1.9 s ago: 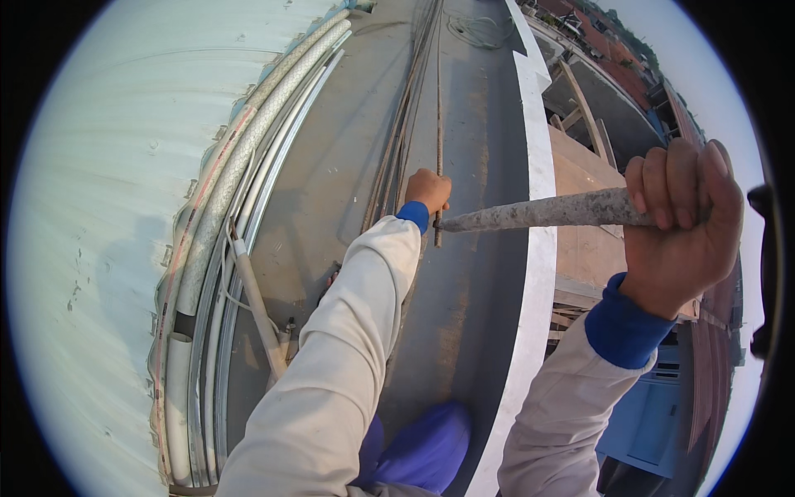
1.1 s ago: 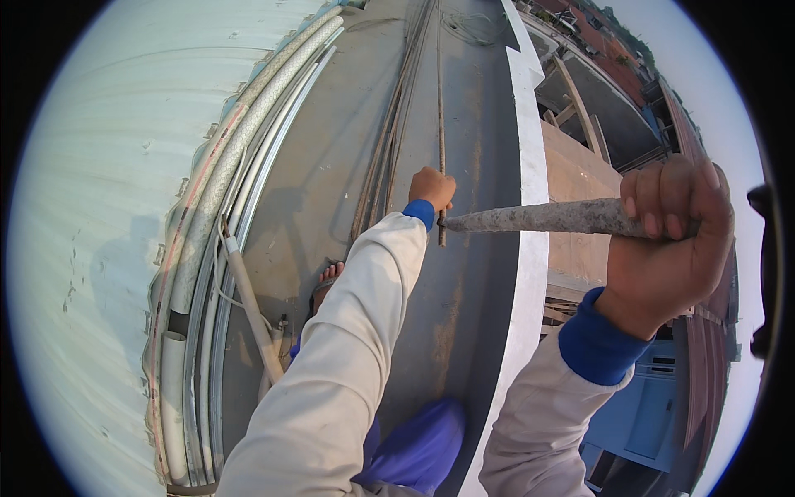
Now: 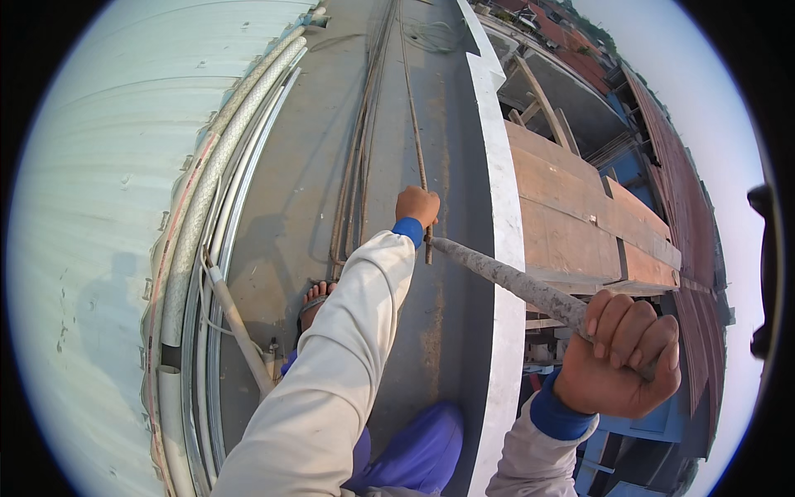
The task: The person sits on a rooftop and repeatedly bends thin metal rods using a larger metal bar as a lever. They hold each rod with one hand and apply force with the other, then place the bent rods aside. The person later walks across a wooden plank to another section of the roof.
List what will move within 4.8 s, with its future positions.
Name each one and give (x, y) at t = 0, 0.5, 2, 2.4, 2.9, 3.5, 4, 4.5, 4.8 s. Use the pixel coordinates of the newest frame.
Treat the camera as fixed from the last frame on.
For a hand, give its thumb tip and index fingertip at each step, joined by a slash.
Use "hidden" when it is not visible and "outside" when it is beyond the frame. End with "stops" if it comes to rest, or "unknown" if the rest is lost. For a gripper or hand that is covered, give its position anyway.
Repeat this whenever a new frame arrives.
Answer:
light grey metal bending bar: (522, 286) (514, 298) (522, 337) (503, 311) (479, 335) (428, 367) (415, 380) (397, 377) (388, 352)
long dark metal bending bar: (381, 340) (378, 342) (388, 340) (396, 325) (389, 323) (378, 322) (371, 293) (380, 282) (393, 307)
long thin rebar rod: (415, 124) (407, 128) (425, 131) (419, 122) (417, 134) (397, 133) (386, 140) (391, 154) (408, 140)
left hand: (428, 195)/(428, 208) (414, 188)/(414, 205) (431, 196)/(430, 211) (435, 203)/(433, 215) (434, 213)/(429, 228) (410, 212)/(409, 234) (400, 203)/(401, 223) (400, 196)/(401, 212) (411, 195)/(413, 207)
right hand: (678, 356)/(634, 368) (661, 375)/(617, 387) (590, 476)/(566, 464) (593, 429)/(562, 415) (502, 443)/(516, 472) (432, 485)/outside (408, 496)/outside (376, 468)/(394, 471) (375, 450)/(390, 445)

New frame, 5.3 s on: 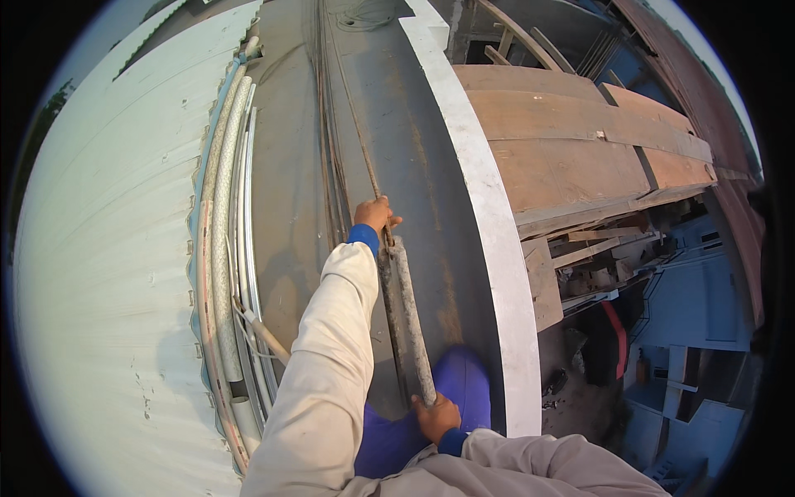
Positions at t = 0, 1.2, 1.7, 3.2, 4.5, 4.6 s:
light grey metal bending bar: (414, 321) (394, 344) (387, 342) (374, 316) (395, 315) (396, 317)
long dark metal bending bar: (395, 326) (381, 309) (372, 306) (368, 307) (375, 320) (376, 321)
long thin rebar rod: (360, 137) (346, 139) (345, 142) (348, 147) (341, 162) (343, 163)
left hand: (383, 198)/(388, 208) (367, 207)/(371, 219) (359, 206)/(361, 217) (347, 200)/(349, 209) (358, 205)/(362, 214) (358, 206)/(362, 214)
right hand: (413, 397)/(427, 401) (408, 420)/(416, 423) (401, 417)/(407, 421) (391, 372)/(411, 363) (402, 379)/(414, 370) (400, 379)/(412, 369)

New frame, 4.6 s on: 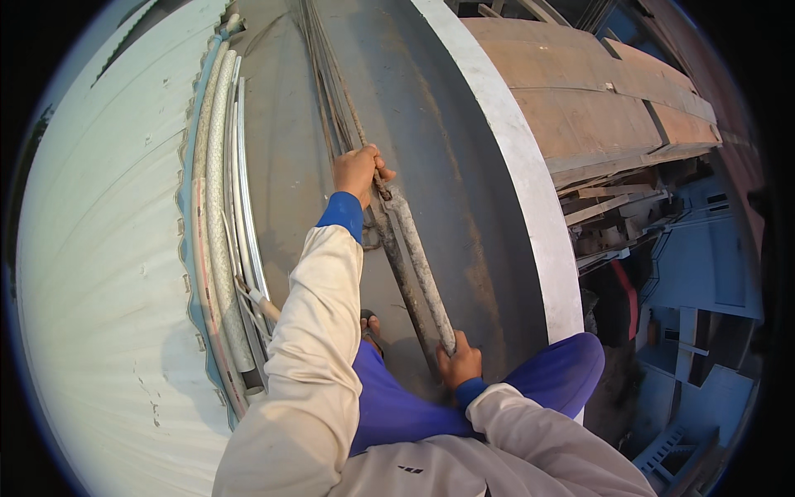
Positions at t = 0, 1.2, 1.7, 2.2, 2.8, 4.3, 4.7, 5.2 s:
light grey metal bending bar: (424, 273) (383, 268) (371, 288) (419, 270) (444, 270) (399, 256) (386, 253) (398, 253)
long dark metal bending bar: (404, 280) (365, 248) (346, 270) (362, 276) (393, 282) (385, 271) (367, 266) (384, 267)
long thin rebar rod: (350, 99) (319, 92) (295, 116) (305, 109) (335, 100) (324, 97) (312, 101) (326, 92)
left hand: (372, 147)/(378, 156) (350, 146)/(353, 155) (306, 169)/(311, 177) (323, 160)/(333, 164) (358, 150)/(369, 150) (366, 151)/(371, 147) (357, 151)/(363, 148) (366, 151)/(373, 147)
right hand: (435, 345)/(447, 333) (393, 329)/(408, 333) (393, 361)/(398, 361) (425, 343)/(433, 343) (452, 350)/(461, 349) (421, 313)/(434, 315) (412, 310)/(424, 311) (415, 311)/(427, 315)

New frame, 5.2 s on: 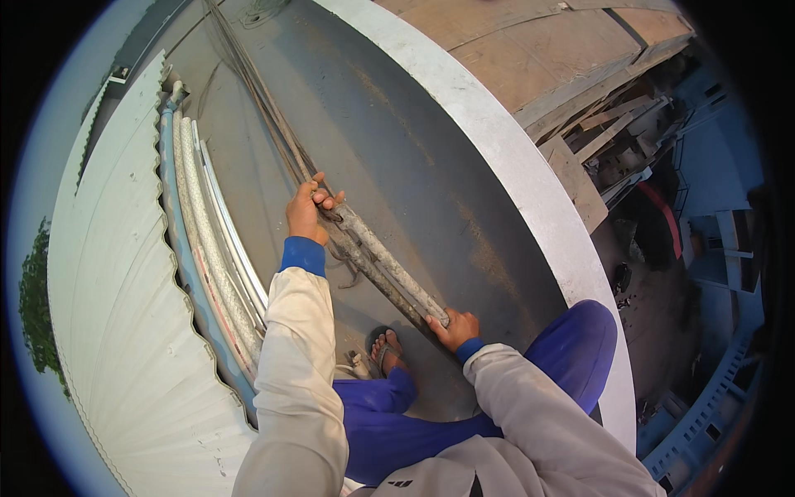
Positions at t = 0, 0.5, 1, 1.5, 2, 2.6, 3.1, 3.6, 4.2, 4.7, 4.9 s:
light grey metal bending bar: (393, 267) (435, 248) (438, 262) stops
long dark metal bending bar: (383, 286) (369, 301) (369, 290) (351, 311) (433, 257) (455, 230) (448, 228) (456, 250) stops
long thin rebar rod: (276, 130) (256, 161) (251, 138) (256, 142) (263, 87) stops
left hand: (314, 183)/(322, 175) (279, 215)/(290, 204) (268, 194)/(286, 190) (248, 197)/(292, 196) (240, 208)/(277, 204) (495, 402)/(488, 369) (451, 329)/(445, 309) outside unknown
right hand: (427, 320)/(445, 318) (452, 297)/(469, 303) (389, 327)/(401, 329) (386, 357)/(389, 356) (421, 293)/(429, 299) (455, 280)/(465, 274) (450, 353)/(454, 340) (585, 475)/(586, 466) (640, 476)/(634, 461) (545, 444)/(544, 431) (403, 459)/(422, 409)

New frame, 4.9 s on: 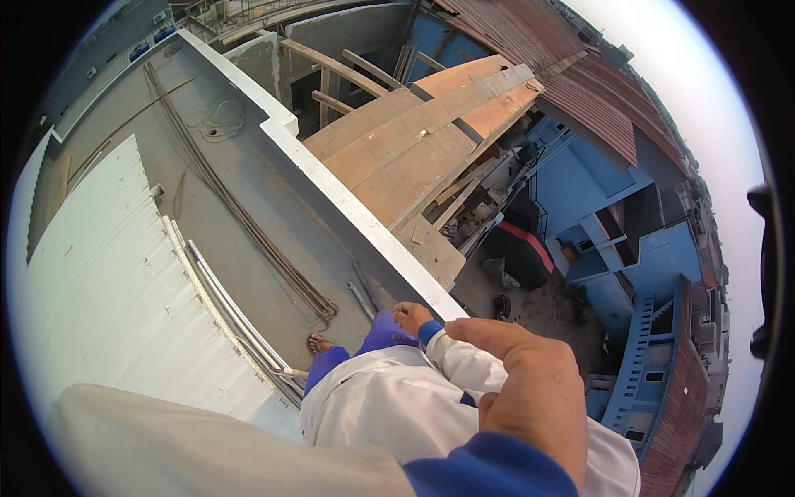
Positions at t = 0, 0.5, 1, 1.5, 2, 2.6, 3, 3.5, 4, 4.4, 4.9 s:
long thin rebar rod: (224, 199) (224, 199) (224, 199) (224, 199) (224, 199) (224, 199) (224, 199) (224, 199) (242, 231) (225, 221) (204, 197)
left hand: outside outside (283, 321)/(281, 313) (280, 362)/(302, 378) (263, 262)/(254, 286) (204, 261)/(203, 264) (203, 269)/(204, 263) (195, 261)/(195, 259) (196, 261)/(196, 260) (196, 268)/(197, 267) (203, 249)/(201, 249)
right hand: (399, 317)/(397, 313) (409, 319)/(409, 318) (356, 268)/(354, 267) (417, 310)/(419, 310) (349, 201)/(348, 205) (291, 279)/(295, 285) (265, 272)/(265, 277) (268, 260)/(274, 258) (272, 258)/(274, 260) (258, 260)/(263, 267) (220, 221)/(225, 238)

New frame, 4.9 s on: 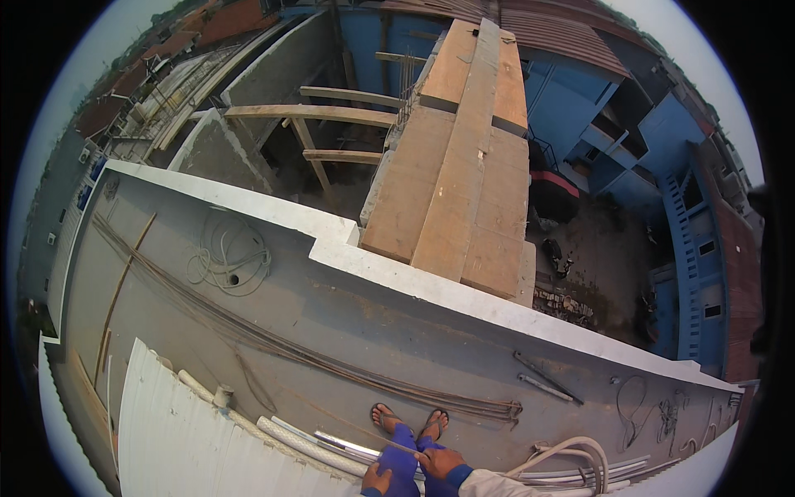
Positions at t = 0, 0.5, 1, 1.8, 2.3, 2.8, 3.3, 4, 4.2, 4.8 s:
long thin rebar rod: (335, 416) (315, 394) (380, 321) (395, 320) (367, 276) (355, 235) (393, 176) (395, 148) (402, 131) (425, 91)
left hand: (390, 471)/(375, 464) (304, 410)/(290, 383) (412, 339)/(386, 333) (276, 270)/(272, 250) (251, 213)/(236, 219) (308, 170)/(299, 174) (327, 122)/(316, 122) (311, 102)/(297, 108) (333, 90)/(321, 96) (389, 74)/(382, 80)
right hand: (417, 455)/(427, 459) (439, 469)/(454, 462) (550, 341)/(561, 325) (557, 313)/(572, 311) (572, 234)/(585, 221) (375, 144)/(389, 148) (467, 67)/(470, 72) (471, 53)/(473, 56) (481, 59)/(481, 59) (509, 57)/(507, 56)

